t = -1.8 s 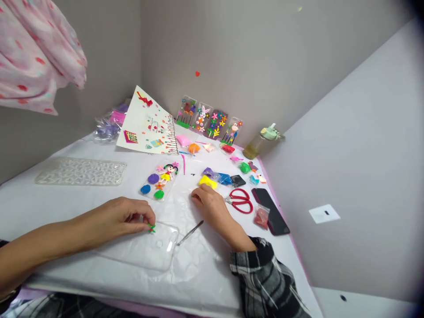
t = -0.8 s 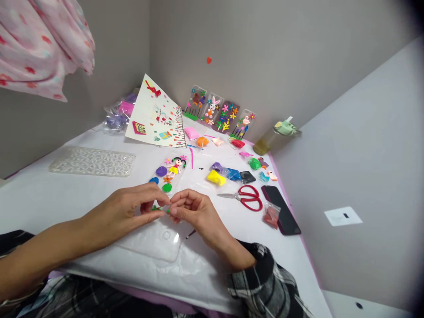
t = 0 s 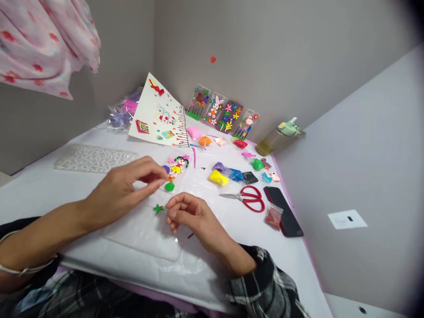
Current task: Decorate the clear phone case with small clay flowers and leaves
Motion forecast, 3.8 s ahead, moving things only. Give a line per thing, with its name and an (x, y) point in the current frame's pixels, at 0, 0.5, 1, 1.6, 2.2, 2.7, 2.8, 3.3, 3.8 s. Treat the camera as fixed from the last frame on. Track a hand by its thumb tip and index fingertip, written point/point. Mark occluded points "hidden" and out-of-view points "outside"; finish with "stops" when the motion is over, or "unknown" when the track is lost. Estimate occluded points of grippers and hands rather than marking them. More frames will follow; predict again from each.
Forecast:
green clay flower: (158, 208) (158, 208) (157, 210) (168, 201) stops
left hand: (165, 183)/(164, 186) (158, 167)/(155, 167) (158, 169)/(157, 169) (158, 168)/(156, 170) (169, 184)/(167, 186) (170, 192)/(172, 198) (171, 192)/(172, 198) (169, 196)/(170, 200) (171, 196)/(170, 192)
right hand: (163, 215)/(167, 208) (164, 209)/(165, 212) (164, 211)/(158, 212) (171, 202)/(171, 200) (173, 203)/(174, 190) (176, 202)/(170, 193) stops

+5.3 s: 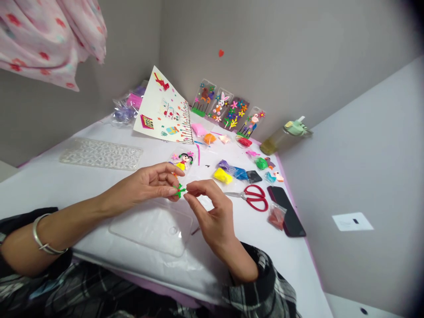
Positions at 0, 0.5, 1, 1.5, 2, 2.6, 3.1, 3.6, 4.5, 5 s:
green clay flower: (180, 190) (179, 193) (179, 193) (180, 203) (179, 202) (180, 201) (178, 201) (178, 202) (181, 195) (182, 192)
left hand: (179, 189)/(185, 176) (178, 191)/(184, 180) (179, 191)/(183, 181) (181, 205)/(187, 190) (180, 199)/(185, 187) (180, 199)/(185, 188) (180, 197)/(184, 186) (180, 196)/(184, 186) (179, 185)/(181, 181) (180, 192)/(176, 189)
right hand: (187, 193)/(184, 192) (184, 195)/(177, 196) (187, 191)/(181, 191) (180, 196)/(176, 194) (179, 200)/(177, 196) (183, 191)/(178, 196) (175, 202)/(178, 198) (178, 198)/(178, 200) (178, 197)/(183, 194) (180, 193)/(185, 190)

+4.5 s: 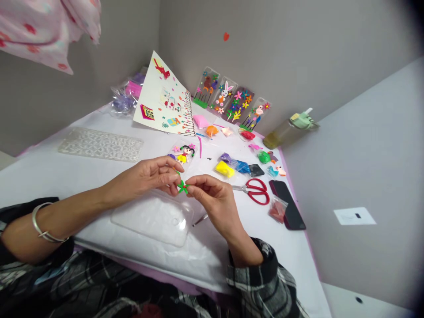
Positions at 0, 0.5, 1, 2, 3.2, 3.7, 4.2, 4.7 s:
green clay flower: (183, 187) (184, 184) (184, 184) (181, 184) (185, 178) stops
left hand: (181, 177)/(183, 173) (182, 184)/(177, 180) (183, 185)/(180, 184) (180, 182)/(180, 183) (185, 181)/(180, 178) stops
right hand: (180, 188)/(184, 186) (182, 184)/(187, 182) (183, 184)/(185, 182) (181, 184)/(184, 185) (182, 183)/(189, 181) (182, 184)/(192, 178) (182, 183)/(192, 182) (184, 181)/(193, 178)

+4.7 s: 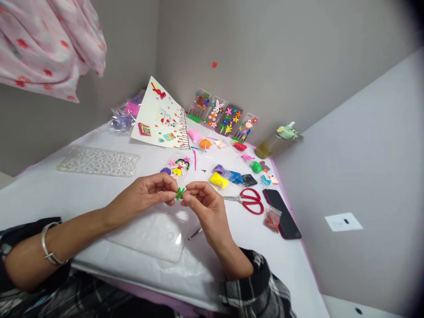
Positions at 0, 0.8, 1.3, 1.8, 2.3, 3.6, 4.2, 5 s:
green clay flower: (180, 193) (181, 191) (181, 193) (173, 178) (188, 127) (183, 141) stops
left hand: (179, 195)/(176, 195) (182, 193)/(177, 192) (181, 193)/(178, 193) (175, 180)/(170, 180) (181, 139)/(181, 142) (176, 154)/(177, 158) (174, 154)/(174, 159) (173, 148)/(175, 151)
right hand: (178, 195)/(187, 192) (180, 196)/(181, 199) (185, 196)/(182, 201) (194, 192)/(191, 196) (196, 162)/(194, 168) (193, 166)/(190, 171) (193, 166)/(189, 171) (199, 187)/(201, 199)

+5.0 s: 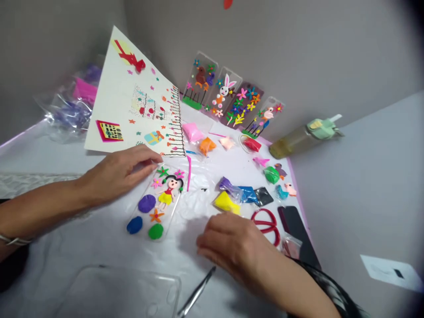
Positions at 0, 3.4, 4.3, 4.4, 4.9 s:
pink plastic sculpting tool: (189, 172) hidden (183, 154) (182, 157) (177, 162)
left hand: (156, 162)/(161, 162) (175, 123)/(156, 127) (161, 168)/(162, 167) (161, 169)/(162, 168) (162, 169)/(164, 172)
right hand: (194, 244)/(197, 260) (205, 158)/(200, 162) (172, 151)/(177, 163) (172, 156)/(176, 163) (170, 163)/(170, 169)

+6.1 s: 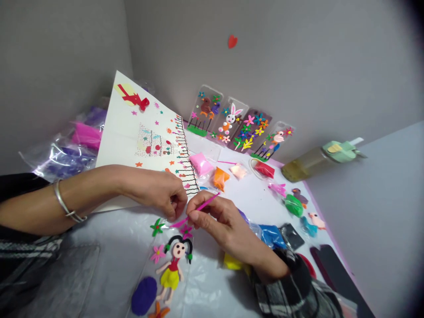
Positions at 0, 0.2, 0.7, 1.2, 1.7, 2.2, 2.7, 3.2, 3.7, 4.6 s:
green clay flower: (157, 227) (157, 227) (157, 227) (157, 227) (155, 238) (155, 237) (155, 242) (160, 246) (159, 238) (159, 238)
pink plastic sculpting tool: (195, 210) (196, 208) (203, 205) (204, 203) (203, 204) (202, 204) (200, 205) (202, 205) (202, 205) (186, 226)
left hand: (169, 217)/(170, 221) (168, 215)/(170, 219) (153, 205)/(167, 216) (145, 222)/(155, 225) (146, 232)/(149, 229) (154, 231)/(154, 235) (155, 239)/(152, 242) (156, 238)/(157, 243) (157, 229)/(161, 235) (157, 222)/(158, 227)
right hand: (183, 212)/(190, 220) (187, 208)/(192, 215) (189, 209)/(194, 213) (191, 207)/(196, 212) (190, 207)/(195, 212) (191, 209)/(194, 213) (191, 207)/(195, 214) (190, 207)/(194, 213) (192, 208)/(194, 213) (181, 227)/(181, 236)

